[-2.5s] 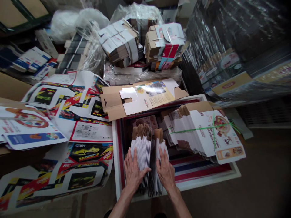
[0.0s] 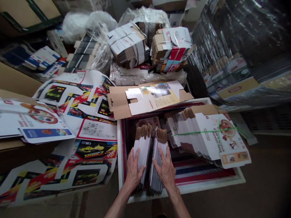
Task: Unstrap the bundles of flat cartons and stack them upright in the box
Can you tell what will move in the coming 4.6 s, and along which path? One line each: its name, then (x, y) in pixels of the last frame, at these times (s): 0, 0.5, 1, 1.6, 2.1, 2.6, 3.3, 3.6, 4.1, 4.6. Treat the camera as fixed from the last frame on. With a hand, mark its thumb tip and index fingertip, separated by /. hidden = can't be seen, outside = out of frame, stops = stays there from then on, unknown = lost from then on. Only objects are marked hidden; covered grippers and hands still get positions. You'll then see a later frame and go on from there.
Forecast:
stack of white flat cartons: (153, 156) (158, 159) (156, 157) (150, 156) (154, 156) stops
left hand: (142, 164)/(138, 149) (143, 164)/(138, 149) (143, 163)/(137, 149) (141, 161)/(134, 147) (151, 167)/(143, 151) (146, 166)/(139, 150) (146, 165)/(142, 150) (145, 165)/(141, 150) stops
right hand: (156, 158)/(159, 147) (169, 159)/(173, 149) (165, 159)/(162, 150) (160, 159)/(160, 150) (153, 159)/(158, 149) (159, 159)/(160, 148) (152, 159)/(156, 148) (153, 159)/(156, 148) (157, 161)/(154, 149) (148, 160)/(153, 150)

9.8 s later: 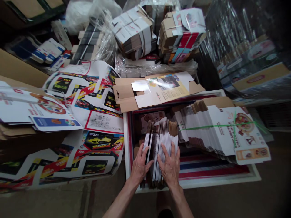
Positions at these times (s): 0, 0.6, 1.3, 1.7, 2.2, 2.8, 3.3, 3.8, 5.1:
single flat printed carton: hidden hidden hidden hidden hidden (148, 142) (148, 141) (148, 141) (165, 107)
left hand: (150, 160)/(148, 147) (147, 157)/(151, 149) (147, 158)/(148, 146) (146, 157)/(149, 150) (146, 158)/(145, 146) (148, 158)/(146, 146) (148, 158)/(151, 150) (146, 161)/(150, 152) (148, 120)/(155, 118)
right hand: (160, 154)/(162, 144) (160, 154)/(163, 145) (160, 154)/(163, 145) (160, 154)/(163, 144) (161, 154)/(163, 144) (161, 154)/(164, 145) (160, 154)/(164, 144) (153, 152)/(171, 142) (154, 151)/(170, 142)

